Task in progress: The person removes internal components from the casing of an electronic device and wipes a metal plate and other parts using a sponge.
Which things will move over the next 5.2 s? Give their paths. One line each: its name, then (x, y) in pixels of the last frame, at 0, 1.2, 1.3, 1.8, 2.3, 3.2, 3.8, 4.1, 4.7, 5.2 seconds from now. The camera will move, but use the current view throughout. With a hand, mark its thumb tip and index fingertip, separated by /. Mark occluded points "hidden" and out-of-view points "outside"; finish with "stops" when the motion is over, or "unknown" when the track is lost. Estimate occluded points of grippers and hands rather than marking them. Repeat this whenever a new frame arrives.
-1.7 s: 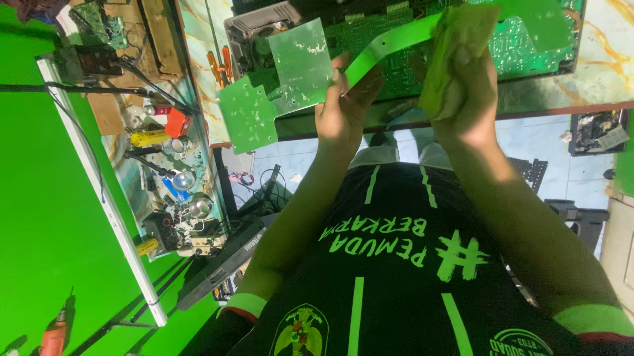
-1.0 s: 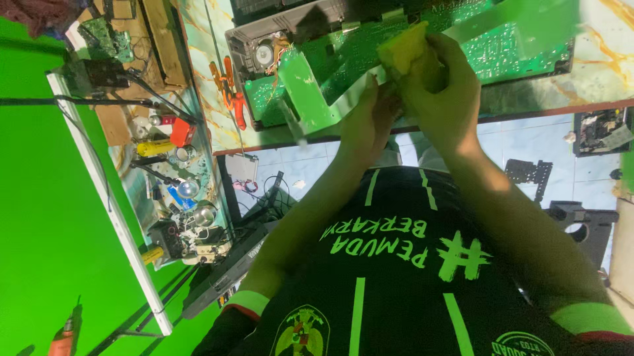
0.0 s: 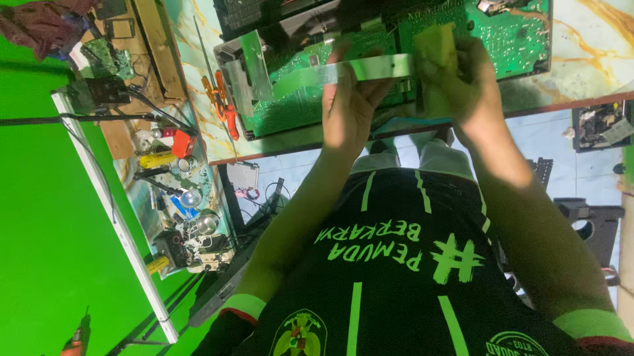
thin metal shield plate with tan backing: (332, 73) (403, 32) (401, 33) (396, 52) (415, 44) (395, 47) (417, 19) (443, 30) (476, 31) (491, 47)
yellow sponge: (436, 64) outside outside outside (465, 38) (495, 5) (502, 8) outside outside outside
left hand: (346, 72)/(347, 41) outside (495, 1)/outside (384, 48)/(394, 35) (435, 47)/(428, 23) (409, 41)/(438, 14) (440, 4)/outside (428, 14)/outside (456, 5)/(474, 1) (452, 16)/(476, 16)
right hand: (431, 68)/(445, 41) (547, 1)/outside (547, 5)/outside outside (474, 67)/(478, 12) (487, 37)/outside (508, 38)/outside (520, 24)/outside outside outside

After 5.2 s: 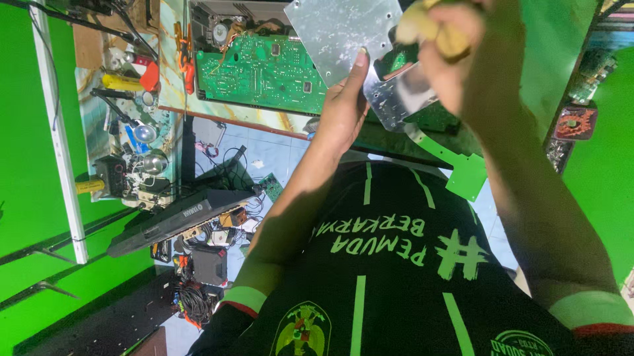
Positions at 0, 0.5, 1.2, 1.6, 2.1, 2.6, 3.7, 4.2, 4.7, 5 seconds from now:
thin metal shield plate with tan backing: (386, 97) (390, 113) (471, 33) (414, 76) (398, 93) (379, 64) (328, 46) (337, 53) (354, 56) (333, 60)
yellow sponge: (431, 28) (376, 41) (354, 48) (417, 80) (485, 114) (424, 114) (309, 74) (272, 77) (297, 43) (276, 55)
left hand: (357, 59)/(386, 67) (386, 73)/(401, 82) (417, 105)/(420, 80) (415, 95)/(425, 82) (365, 61)/(399, 54) (318, 58)/(357, 30) (271, 58)/(285, 51) (270, 59)/(294, 61) (270, 61)/(292, 60) (258, 51)/(289, 55)
right hand: (429, 47)/(439, 21) (401, 67)/(391, 38) (387, 67)/(368, 42) (415, 67)/(412, 30) (457, 100)/(470, 58) (427, 131)/(437, 94) (316, 91)/(324, 54) (286, 86)/(282, 60) (283, 57)/(293, 45) (279, 72)/(285, 52)

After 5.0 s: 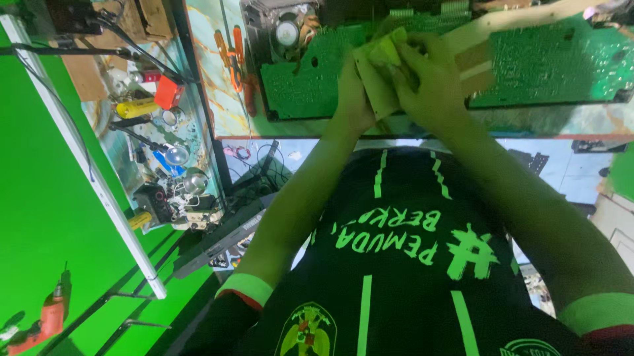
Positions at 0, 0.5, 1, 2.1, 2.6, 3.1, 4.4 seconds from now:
thin metal shield plate with tan backing: (468, 40) (488, 47) (470, 29) (468, 49) (471, 60) (468, 60) (487, 79)
yellow sponge: (388, 51) (397, 32) (369, 76) (520, 87) (508, 99) (512, 107) (518, 117)
left hand: (352, 49)/(395, 44) (349, 36)/(402, 33) (338, 23)/(395, 14) (335, 36)/(386, 32) (336, 37)/(392, 38) (347, 37)/(371, 32) (482, 66)/(485, 52)
right hand: (395, 72)/(402, 44) (392, 68)/(403, 35) (379, 101)/(389, 58) (555, 76)/(532, 71) (536, 93)/(520, 74) (541, 99)/(535, 86) (497, 148)/(505, 147)

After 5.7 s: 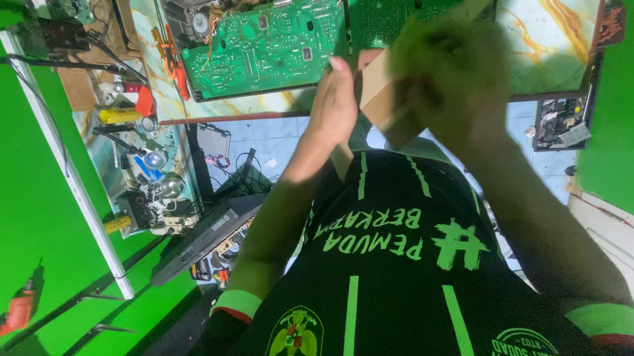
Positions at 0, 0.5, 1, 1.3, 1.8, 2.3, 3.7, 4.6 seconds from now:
thin metal shield plate with tan backing: (381, 84) (386, 83) (400, 71) (386, 77) (382, 93) (389, 89) (376, 138) (396, 80)
yellow sponge: (421, 54) (401, 94) (474, 76) (435, 83) (423, 82) (426, 70) (393, 86) (460, 57)
left hand: (335, 63)/(380, 54) (351, 70)/(385, 67) (374, 81)/(381, 86) (383, 86)/(388, 70) (385, 111)/(390, 79) (384, 111)/(396, 73) (405, 100)/(413, 61) (375, 99)/(395, 94)
right hand: (412, 87)/(409, 70) (404, 100)/(404, 85) (484, 74)/(475, 46) (446, 62)/(429, 51) (419, 84)/(417, 64) (426, 96)/(425, 62) (398, 111)/(398, 94) (465, 51)/(451, 32)

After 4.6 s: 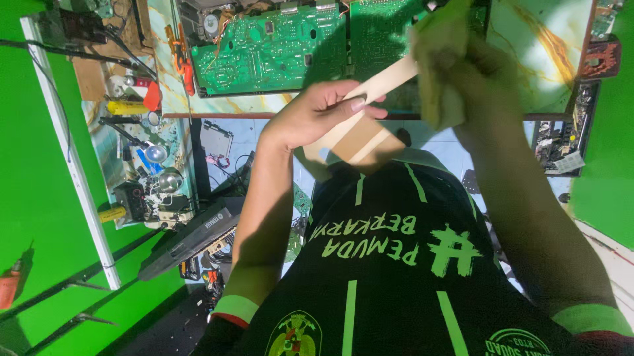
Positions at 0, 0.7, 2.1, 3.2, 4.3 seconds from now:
thin metal shield plate with tan backing: (381, 84) (376, 83) (430, 39) (403, 30) (376, 37)
yellow sponge: (441, 67) (446, 62) (391, 88) (406, 103) (388, 85)
left hand: (361, 100)/(381, 98) (362, 104)/(359, 115) (380, 102)/(386, 85) (375, 59)/(401, 59) (362, 47)/(395, 43)
right hand: (445, 61)/(434, 44) (449, 47)/(446, 27) (402, 91)/(412, 53) (387, 100)/(412, 61) (396, 104)/(400, 74)

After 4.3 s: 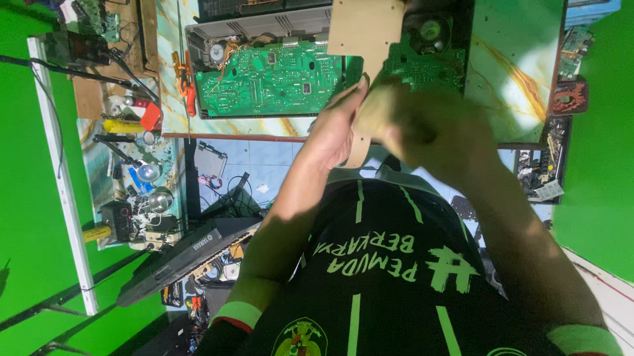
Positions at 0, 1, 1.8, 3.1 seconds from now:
thin metal shield plate with tan backing: (371, 69) (374, 80) (367, 86) (408, 87)
yellow sponge: (381, 111) (396, 87) (413, 108) (364, 127)
left hand: (358, 77)/(387, 75) (368, 113)/(385, 89) (371, 107)/(384, 93) (377, 148)/(382, 117)
right hand: (389, 127)/(392, 102) (400, 97)/(407, 82) (407, 99)/(413, 83) (377, 128)/(372, 115)

